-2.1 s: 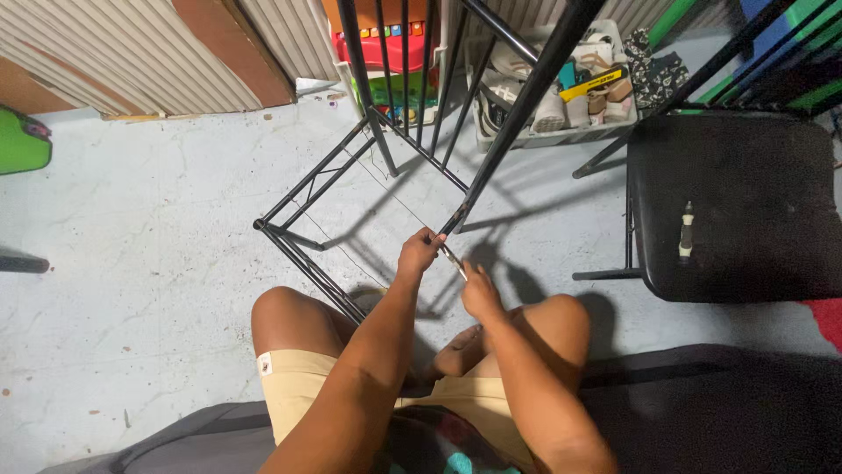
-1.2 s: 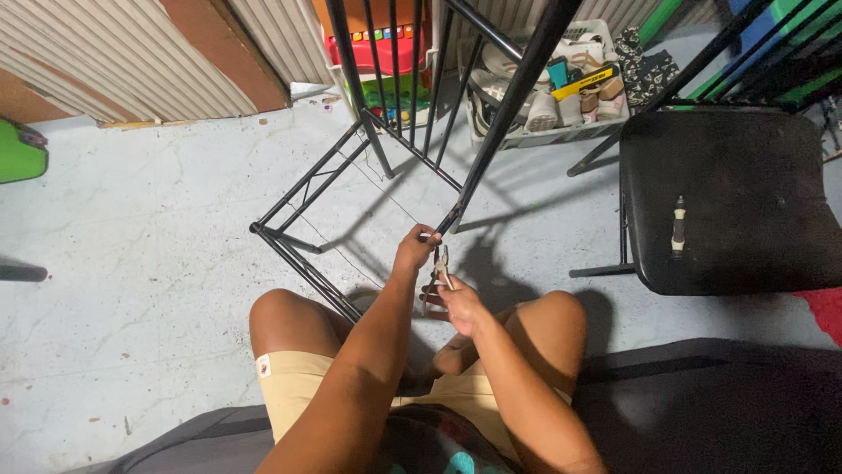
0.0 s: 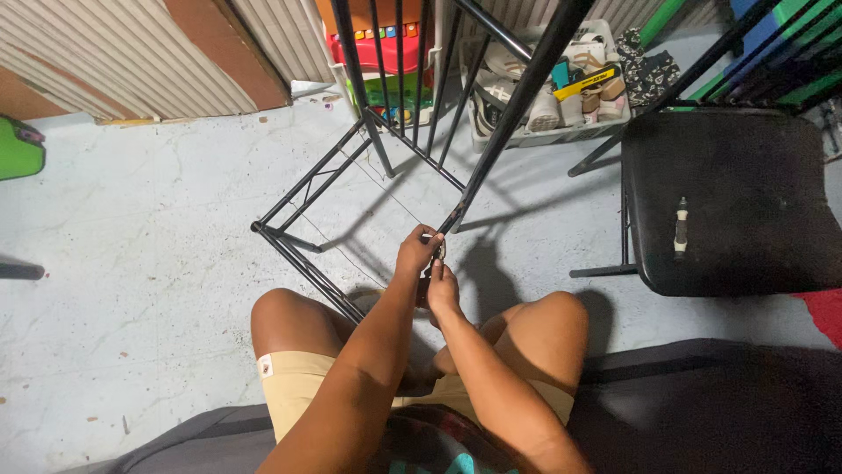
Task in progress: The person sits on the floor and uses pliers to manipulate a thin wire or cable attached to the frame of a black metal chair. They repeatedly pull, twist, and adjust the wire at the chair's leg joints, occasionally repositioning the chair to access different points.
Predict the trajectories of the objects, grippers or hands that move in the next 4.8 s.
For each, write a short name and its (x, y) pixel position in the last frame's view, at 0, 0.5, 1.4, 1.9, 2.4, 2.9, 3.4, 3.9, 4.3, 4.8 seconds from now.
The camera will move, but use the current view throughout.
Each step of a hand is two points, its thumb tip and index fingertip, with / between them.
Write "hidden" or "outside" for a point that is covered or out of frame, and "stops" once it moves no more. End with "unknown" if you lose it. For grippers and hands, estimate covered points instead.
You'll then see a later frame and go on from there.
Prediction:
metal pliers: (438, 259) (440, 265) (438, 263) (435, 263) (435, 257) (436, 261) (454, 282) (427, 258) (420, 258) (424, 253)
black metal chair frame without seat: (417, 151) (423, 155) (416, 151) (413, 152) (394, 153) stops
left hand: (442, 236)/(433, 236) (432, 252)/(425, 258) (433, 236)/(438, 240) (431, 236)/(435, 235) (425, 234)/(427, 236) (422, 233)/(420, 240) (421, 231)/(422, 239) (416, 232)/(419, 237) (408, 228)/(422, 234) (406, 227)/(419, 232)
right hand: (437, 259)/(426, 270) (445, 262)/(428, 284) (444, 264)/(430, 282) (444, 263)/(431, 282) (442, 259)/(431, 277) (442, 268)/(431, 275) (465, 285)/(455, 291) (434, 263)/(430, 273) (430, 253)/(426, 269) (424, 252)/(424, 264)

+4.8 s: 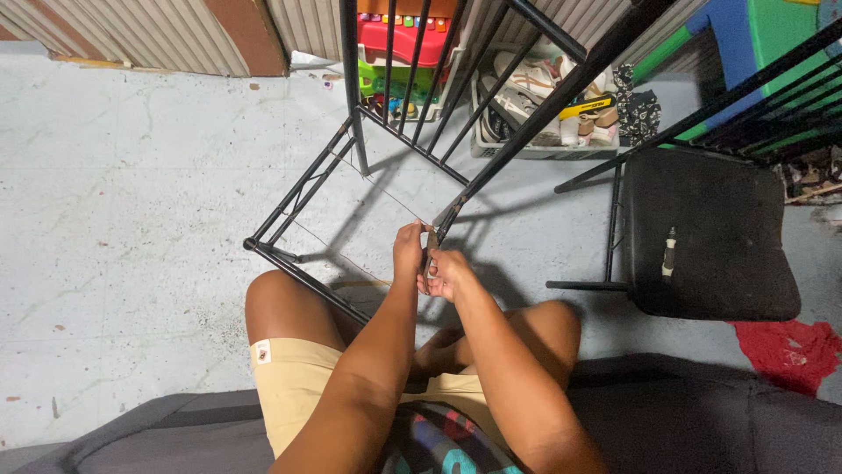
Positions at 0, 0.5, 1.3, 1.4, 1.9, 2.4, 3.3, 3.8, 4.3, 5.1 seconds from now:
metal pliers: (432, 250) (437, 248) (454, 259) (454, 259) (451, 255) (452, 253) (450, 245) (448, 247) (446, 255) (451, 255)
left hand: (416, 222)/(427, 229) (421, 240)/(421, 224) (425, 246)/(424, 236) (426, 246)/(423, 236) (426, 248)/(423, 238) (434, 246)/(428, 228) (436, 251)/(438, 234) (431, 252)/(439, 232) (426, 253)/(424, 226) (434, 249)/(432, 235)
right hand: (431, 249)/(431, 261) (437, 249)/(438, 261) (446, 281)/(451, 275) (452, 280)/(453, 273) (458, 261)/(463, 253) (462, 261)/(467, 256) (457, 256)/(476, 227) (455, 255)/(461, 251) (444, 272)/(452, 260) (449, 267)/(455, 253)

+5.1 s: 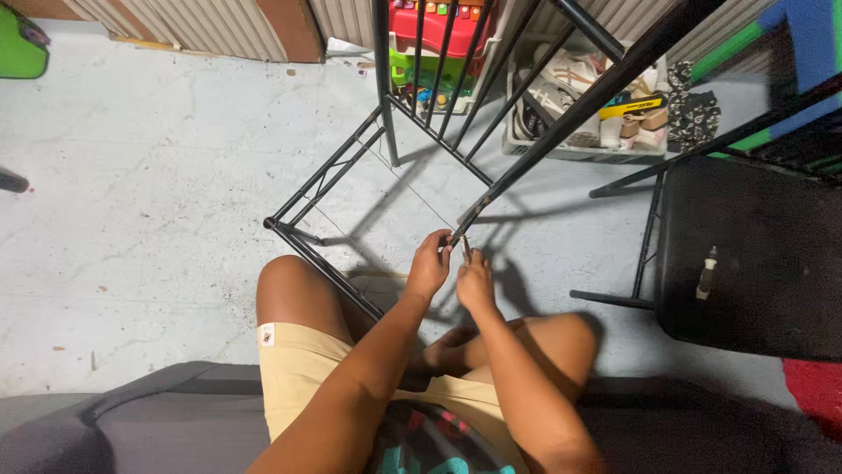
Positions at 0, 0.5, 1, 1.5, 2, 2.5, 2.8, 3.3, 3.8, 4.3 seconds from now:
metal pliers: (467, 253) (475, 282) (474, 275) (482, 277) (476, 266) (472, 253) (477, 247) (483, 238) (477, 241) (473, 245)
left hand: (449, 246)/(448, 231) (450, 246)/(447, 228) (450, 247)/(447, 226) (431, 202)/(431, 204) (439, 219)/(442, 226) (454, 241)/(456, 235) (456, 242)/(456, 232) (455, 243)/(435, 218) (448, 237)/(446, 220) (450, 238)/(449, 223)
right hand: (464, 265)/(471, 251) (468, 281)/(465, 281) (471, 286)/(473, 282) (475, 288)/(480, 285) (478, 276)/(481, 277) (480, 269)/(484, 258) (483, 257)/(489, 254) (484, 245)/(497, 243) (483, 250)/(493, 247) (482, 255)/(490, 254)

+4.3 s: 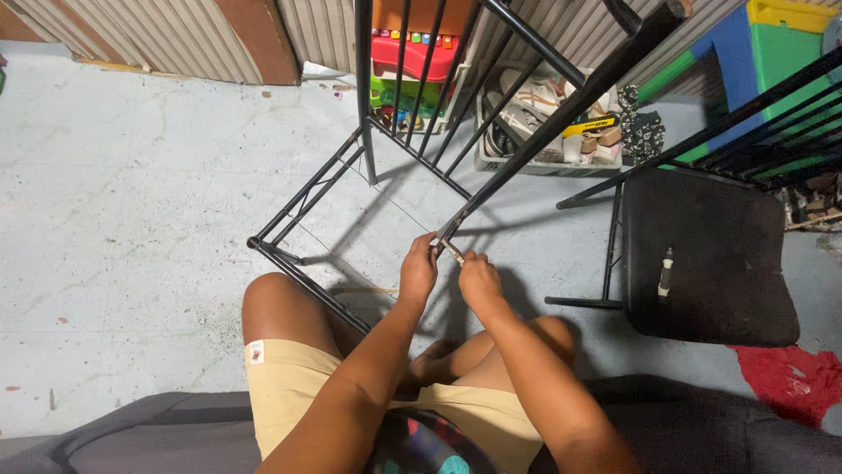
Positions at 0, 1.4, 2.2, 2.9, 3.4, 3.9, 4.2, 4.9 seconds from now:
left hand: (434, 248)/(433, 233) (432, 254)/(426, 248) (435, 267)/(429, 265) (433, 268)/(427, 262) (436, 267)/(434, 240) stops
right hand: (465, 263)/(472, 262) (442, 277)/(454, 285) (442, 290)/(452, 289) (438, 287)/(445, 285) (445, 276)/(455, 274) (444, 284)/(450, 275) (452, 285)/(463, 270) (450, 287)/(462, 270)

